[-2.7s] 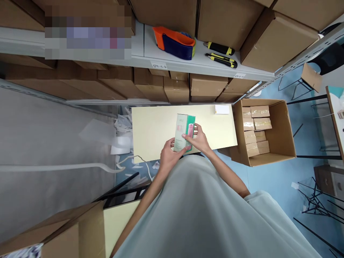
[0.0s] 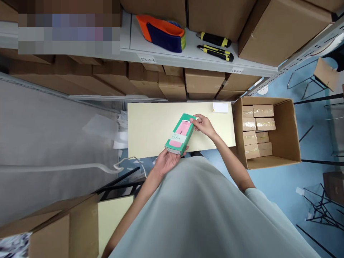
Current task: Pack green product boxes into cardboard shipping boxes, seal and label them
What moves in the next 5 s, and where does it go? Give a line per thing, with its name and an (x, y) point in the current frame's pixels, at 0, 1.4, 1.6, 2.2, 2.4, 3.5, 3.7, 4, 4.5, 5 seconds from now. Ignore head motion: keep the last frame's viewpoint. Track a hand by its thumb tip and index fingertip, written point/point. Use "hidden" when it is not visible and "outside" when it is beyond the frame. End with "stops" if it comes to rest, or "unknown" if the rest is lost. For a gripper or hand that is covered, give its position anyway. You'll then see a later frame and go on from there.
green product box with pink picture: (181, 134) (127, 117) (130, 118) stops
left hand: (174, 144)/(184, 142) (134, 129)/(122, 125) (136, 129)/(125, 126) (132, 109)/(133, 107) (137, 107)/(141, 107) outside outside unknown

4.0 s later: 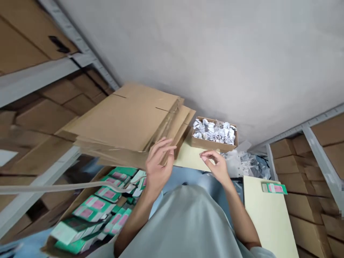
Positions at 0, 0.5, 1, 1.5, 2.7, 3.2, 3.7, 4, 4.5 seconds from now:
brown cardboard shipping box: (126, 117) (132, 119) (131, 117) (150, 124) (294, 251) (285, 253) (290, 251) (287, 251) (286, 252)
left hand: (172, 150)/(176, 148) (137, 158)/(131, 150) (129, 151)/(126, 149) (152, 148)/(149, 146) (316, 245)/(304, 229) (298, 225)/(296, 220) (305, 222)/(298, 215) (311, 236)/(300, 228) (314, 239)/(312, 237)
right hand: (203, 157)/(201, 157) (134, 147)/(144, 153) (129, 143)/(143, 151) (176, 168)/(183, 173) outside outside outside outside outside

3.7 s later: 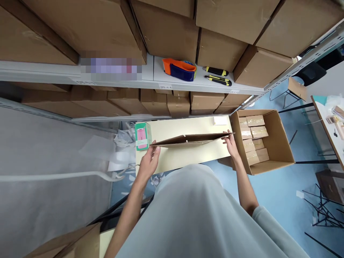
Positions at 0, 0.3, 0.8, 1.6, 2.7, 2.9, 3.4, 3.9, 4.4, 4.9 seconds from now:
left hand: (159, 147)/(157, 144) (169, 149)/(168, 148) (171, 144)/(172, 143) (178, 148)/(173, 141) (179, 143)/(175, 140) (180, 140)/(170, 133) (179, 139)/(171, 132) stops
right hand: (225, 137)/(225, 128) (221, 137)/(217, 131) (219, 140)/(216, 132) (203, 140)/(205, 137) (209, 140)/(210, 133) (211, 134)/(211, 130) (212, 134)/(212, 129) (212, 133)/(211, 127) (213, 138)/(213, 132) (213, 135)/(214, 128)

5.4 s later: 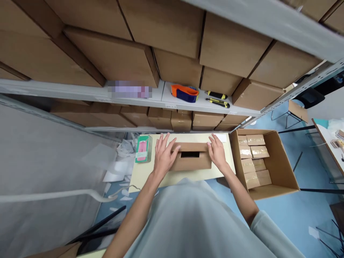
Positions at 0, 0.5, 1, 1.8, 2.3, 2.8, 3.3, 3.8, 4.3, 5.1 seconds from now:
orange and blue tape dispenser: (185, 93) (182, 93) (184, 94) (197, 150) (196, 153) (191, 153) stops
left hand: (179, 147)/(177, 139) (182, 98)/(179, 101) (174, 108)/(176, 110) (178, 159)/(181, 159) (174, 162)/(177, 159) (167, 163)/(170, 160) (166, 164)/(168, 159) (166, 165)/(167, 160) (167, 166)/(167, 161) (167, 167)/(159, 151)
right hand: (208, 144)/(207, 137) (186, 96)/(186, 92) (187, 101)/(188, 95) (196, 162)/(199, 157) (195, 166)/(199, 160) (190, 165)/(194, 160) (188, 164)/(193, 158) (189, 166)/(193, 160) stops

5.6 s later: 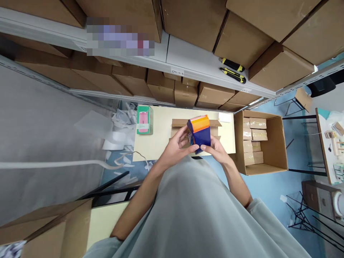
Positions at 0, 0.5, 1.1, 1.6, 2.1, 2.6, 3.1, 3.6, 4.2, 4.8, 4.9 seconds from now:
brown cardboard shipping box: (185, 128) (185, 128) (185, 128) (185, 128) (185, 128) (185, 128) (185, 128) (184, 135) (197, 132) (208, 128) (208, 127)
orange and blue tape dispenser: (200, 133) (196, 141) (195, 144) (196, 147) (197, 124) (194, 128) (192, 131) (191, 133) (198, 133) (243, 128) (242, 128)
left hand: (199, 145)/(194, 123) (183, 139)/(183, 128) (179, 142)/(179, 141) (166, 140)/(166, 143) (161, 130)/(162, 136) (163, 130)/(161, 135) (170, 134)/(169, 136) (181, 146)/(173, 128) (197, 141)/(183, 118) (198, 139)/(182, 118) (199, 138)/(182, 118)
right hand: (200, 146)/(196, 137) (196, 151)/(200, 145) (196, 158)/(205, 150) (198, 155)/(204, 150) (196, 130)/(206, 129) (192, 134)/(202, 134) (188, 138)/(199, 136) (185, 140)/(198, 138) (189, 140)/(202, 141) (242, 132)/(245, 135) (242, 132)/(244, 135)

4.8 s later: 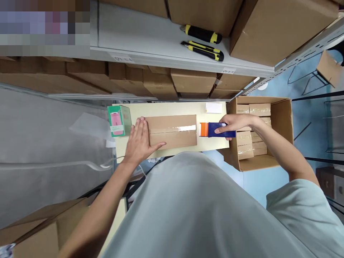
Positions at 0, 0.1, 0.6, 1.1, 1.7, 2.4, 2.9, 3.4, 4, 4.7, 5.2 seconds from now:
brown cardboard shipping box: (170, 132) (171, 130) (171, 131) (168, 132) (163, 138) (163, 138) (164, 134) (168, 131) (168, 133) (167, 132) (161, 129)
orange and blue tape dispenser: (217, 130) (218, 129) (216, 128) (219, 130) (148, 46) (141, 26) (144, 27) stops
left hand: (166, 144)/(147, 118) (166, 143)/(146, 118) (167, 141)/(155, 121) (172, 143)/(161, 121) (156, 87)/(147, 57) (149, 75)/(145, 53) (147, 134)/(127, 121) (149, 129)/(148, 127) (157, 131)/(132, 123) (165, 134)/(137, 122) (136, 134)/(133, 124)
right hand: (213, 137)/(223, 137) (216, 135)/(225, 136) (210, 135)/(221, 134) (214, 134)/(221, 132) (163, 68)/(164, 61) (154, 38)/(153, 20) (189, 127)/(196, 112) (193, 124)/(198, 115) (180, 128)/(196, 116) (177, 133)/(201, 122) (188, 130)/(196, 118)

